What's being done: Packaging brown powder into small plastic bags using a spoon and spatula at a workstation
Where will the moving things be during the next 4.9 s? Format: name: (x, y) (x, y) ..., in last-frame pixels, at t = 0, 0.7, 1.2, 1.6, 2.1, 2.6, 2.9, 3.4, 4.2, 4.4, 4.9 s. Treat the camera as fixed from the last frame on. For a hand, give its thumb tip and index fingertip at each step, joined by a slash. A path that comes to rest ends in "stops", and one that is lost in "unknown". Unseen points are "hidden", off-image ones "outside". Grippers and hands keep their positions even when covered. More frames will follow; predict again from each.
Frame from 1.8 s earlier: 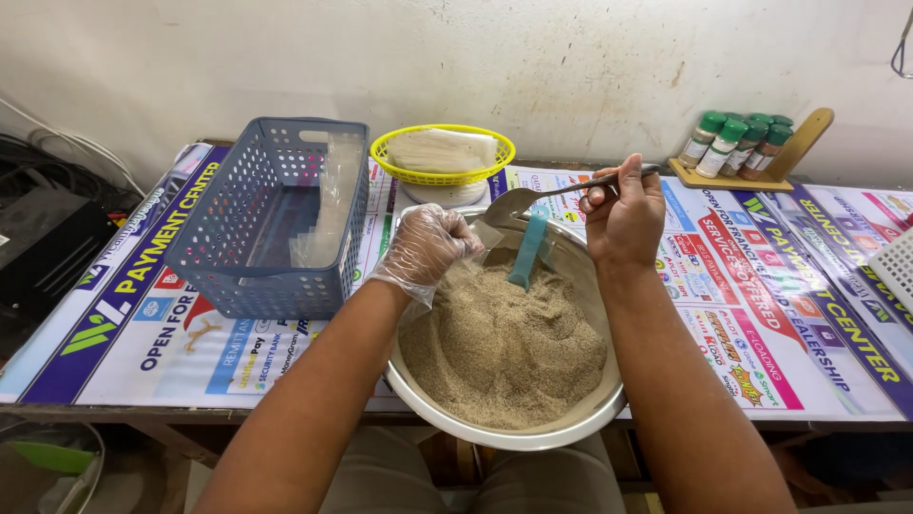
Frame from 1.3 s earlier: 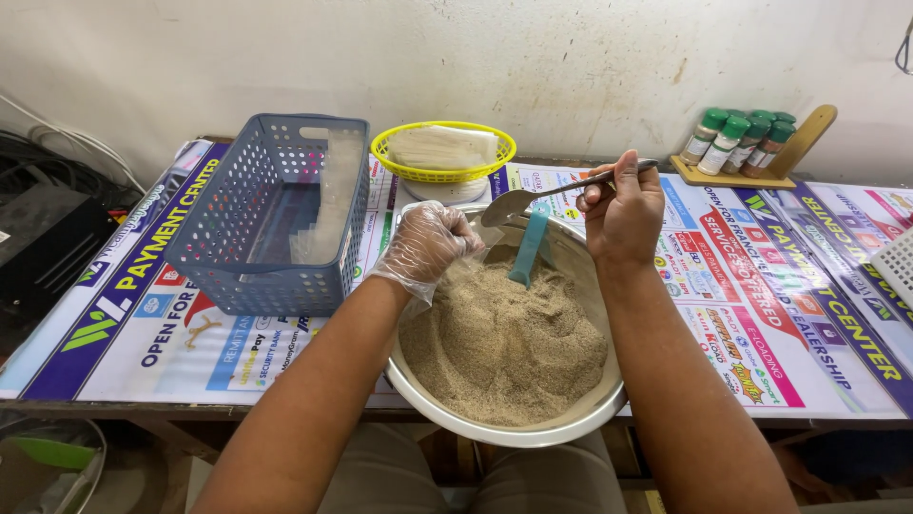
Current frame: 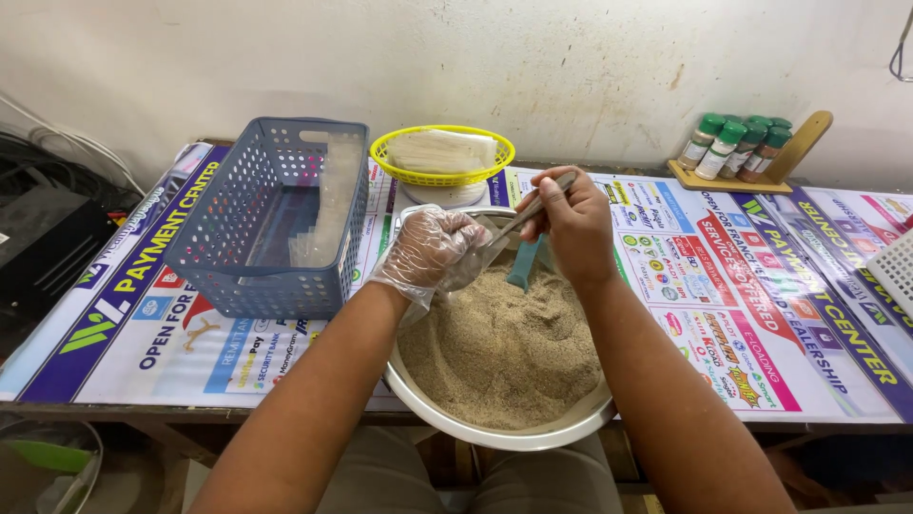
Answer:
metal spoon: (511, 228) (547, 205) (550, 201) (573, 182) (512, 238) (463, 216) stops
teal measuring scoop: (525, 257) (525, 257) (525, 257) (525, 257) (525, 257) (526, 251) (521, 246) (513, 262) (534, 227) (538, 219) (542, 192)
small clear plastic bag: (471, 261) (483, 231) (481, 229) (473, 227) (472, 228) (462, 225) (462, 223) (462, 226) (462, 226) (468, 230) (476, 234)
left hand: (476, 227)/(480, 237) (468, 250)/(474, 211) (472, 255)/(475, 220) (466, 243)/(463, 209) (466, 241)/(462, 201) (475, 252)/(465, 218) (472, 252)/(467, 220) (472, 251)/(466, 217) (469, 253)/(464, 219) (465, 261)/(464, 224) (466, 269)/(467, 230)
right hand: (547, 179)/(534, 183) (615, 164)/(609, 161) (620, 162)/(614, 160) (653, 163)/(648, 164) (527, 184)/(529, 195) (529, 230)/(544, 208) (523, 213)/(530, 211) (518, 235)/(516, 240) (562, 199)/(555, 202) (574, 196)/(569, 196) (580, 173)/(571, 174)

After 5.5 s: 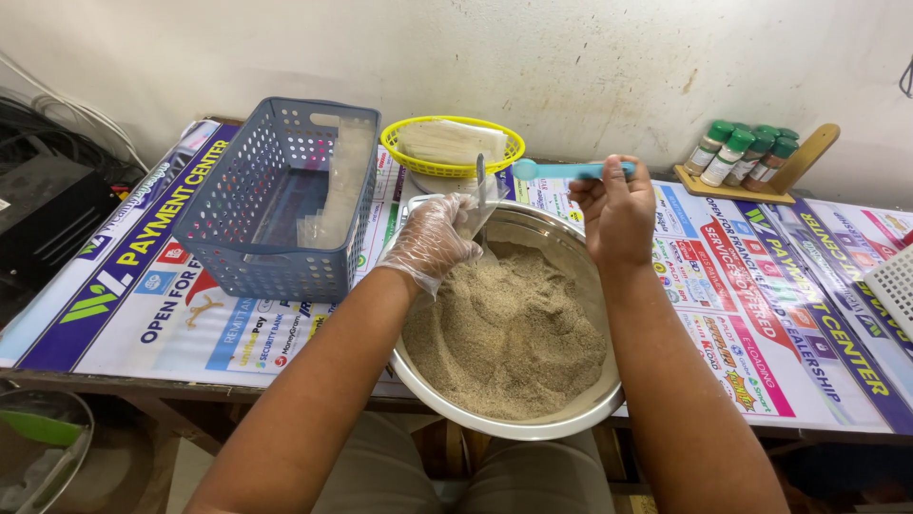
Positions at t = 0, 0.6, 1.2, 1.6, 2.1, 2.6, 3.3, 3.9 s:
teal measuring scoop: (568, 171) (534, 248) (529, 258) stops
small clear plastic bag: (475, 223) (475, 221) (493, 228) (497, 224) (492, 227) (306, 203) (304, 234) (324, 233)
left hand: (475, 251)/(476, 205) (472, 251)/(482, 209) (486, 246)/(505, 241) (484, 245)/(489, 237) (491, 230)/(493, 222) (327, 187)/(335, 190) (290, 247)/(283, 251) (304, 272)/(303, 271)
right hand: (616, 160)/(608, 162) (539, 223)/(541, 211) (511, 218)/(510, 214) (513, 218)/(512, 214) (503, 218)/(504, 215) (511, 208)/(510, 208) (513, 214)/(510, 214) (511, 218)/(511, 215)

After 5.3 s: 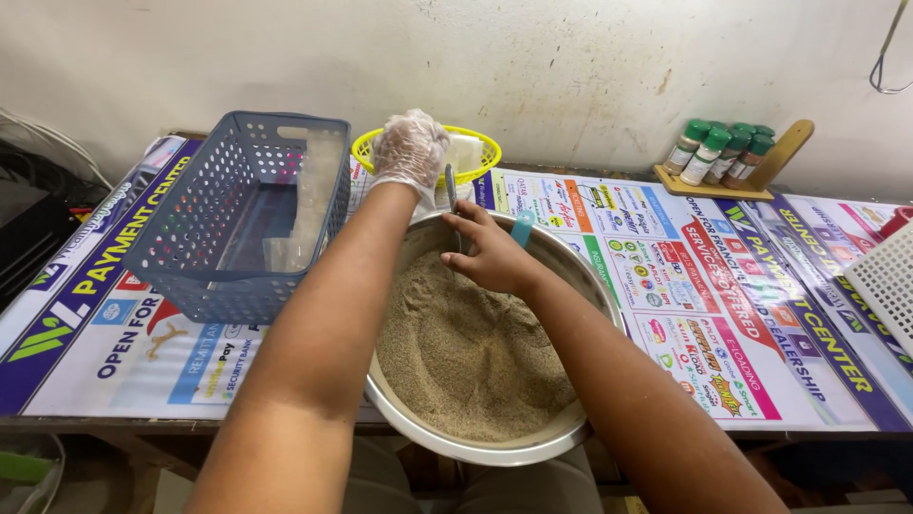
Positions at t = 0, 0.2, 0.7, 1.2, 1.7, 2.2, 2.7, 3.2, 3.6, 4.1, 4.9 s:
metal spoon: (455, 214) (457, 215) (487, 234) (525, 201) (529, 201) (531, 207) (526, 208) (528, 208) (526, 208) (478, 238) (510, 214)
small clear plastic bag: hidden (424, 116) (443, 240) (448, 252) (453, 259) (456, 264) (456, 268) (455, 269) (454, 270) (448, 264) (458, 241)
left hand: (440, 129)/(433, 131) (410, 119)/(424, 124) (449, 250)/(447, 239) (437, 257)/(441, 255) (448, 265)/(454, 256) (450, 266)/(454, 256) (451, 268)/(458, 263) (449, 265)/(456, 264) (448, 264)/(456, 264) (446, 245)/(454, 252) (443, 266)/(446, 230)
right hand: (443, 257)/(442, 214) (445, 254)/(447, 213) (491, 211)/(511, 206) (584, 168)/(575, 172) (605, 166)/(594, 167) (607, 165)/(595, 170) (599, 165)/(585, 169) (600, 166)/(587, 169) (597, 165)/(584, 169) (521, 189)/(515, 192) (570, 170)/(567, 165)

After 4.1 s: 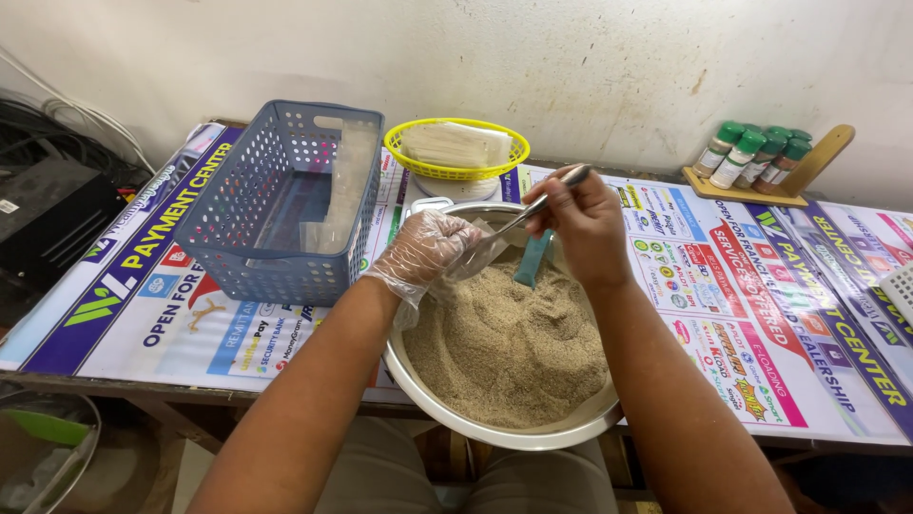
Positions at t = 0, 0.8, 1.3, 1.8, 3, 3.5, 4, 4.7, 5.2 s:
metal spoon: (514, 224) (544, 204) (538, 208) (506, 207) (493, 215) stops
teal measuring scoop: (534, 256) (534, 256) (534, 256) (534, 256) (507, 266) (525, 242) (533, 233) (537, 188) (571, 184)
small clear plastic bag: (474, 254) (485, 232) (486, 232) (485, 231) (473, 225) stops
left hand: (473, 236)/(480, 243) (469, 256)/(473, 221) (480, 264)/(478, 224) (482, 272)/(479, 232) (476, 261)/(467, 224) (478, 259)/(465, 221) (473, 259)/(463, 221) (485, 272)/(464, 224) (472, 262)/(464, 219)
right hand: (553, 181)/(547, 184) (603, 163)/(600, 159) (585, 171)/(581, 173) (519, 210)/(528, 175) (508, 237)/(508, 249) (541, 211)/(537, 218) (556, 205)/(555, 209) (577, 173)/(568, 173) (615, 161)/(606, 167)

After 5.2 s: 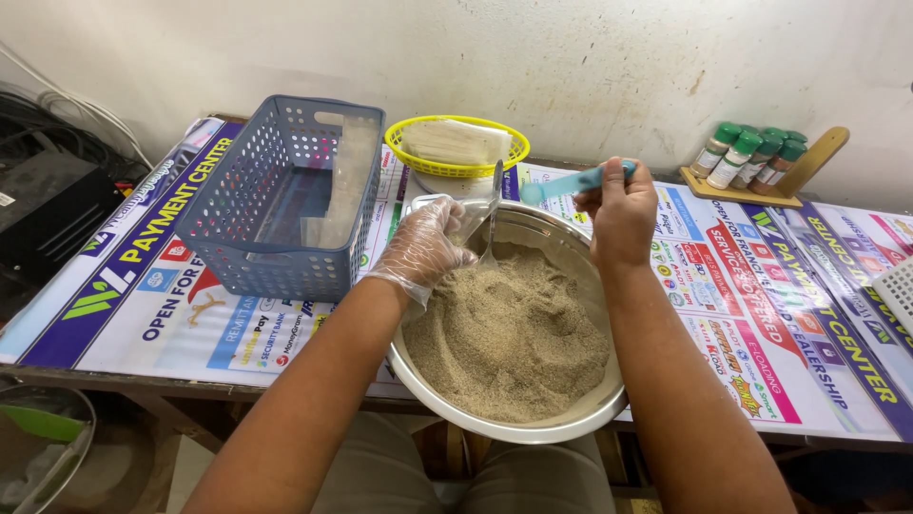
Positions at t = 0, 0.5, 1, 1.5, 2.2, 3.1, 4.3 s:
teal measuring scoop: (573, 183) (538, 248) stops
small clear plastic bag: (471, 224) (463, 222) (471, 232) (423, 177) (322, 235) hidden (325, 237)
left hand: (473, 260)/(465, 217) (459, 247)/(485, 210) (481, 246)/(479, 219) (445, 175)/(443, 163) (315, 259)/(308, 255) (415, 136)/(433, 143) (451, 125)/(452, 132)
right hand: (616, 161)/(606, 166) (549, 224)/(551, 213) (556, 219)/(554, 210) (559, 218)/(559, 211) (557, 224)/(559, 213) (553, 226)/(557, 216) (551, 229)/(553, 219)

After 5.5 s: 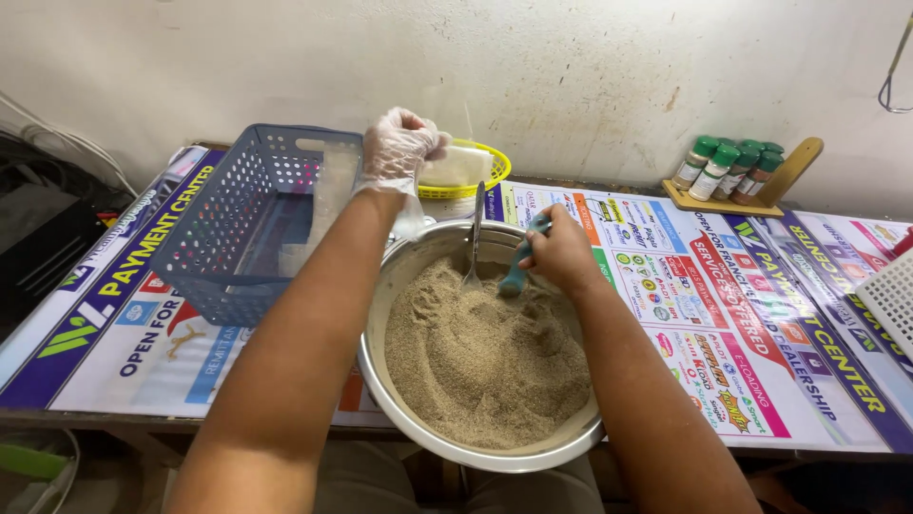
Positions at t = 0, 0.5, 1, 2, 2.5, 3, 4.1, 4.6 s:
metal spoon: (476, 234) (476, 234) (471, 230) (548, 202) (522, 212) (504, 231) (531, 220) (579, 208)
small clear plastic bag: (454, 128) (448, 238) (456, 242) (449, 254) (457, 252) (466, 256) (477, 250) (465, 243)
left hand: (446, 137)/(439, 135) (442, 233)/(449, 212) (458, 245)/(453, 237) (450, 246)/(452, 250) (458, 247)/(461, 248) (459, 237)/(468, 238) (476, 287)/(464, 248) (455, 279)/(447, 249)
right hand: (530, 234)/(534, 227) (524, 227)/(544, 190) (458, 253)/(461, 216) (631, 180)/(610, 184) (600, 178)/(583, 183) (545, 193)/(538, 191) (595, 184)/(583, 182) (660, 185)/(645, 181)

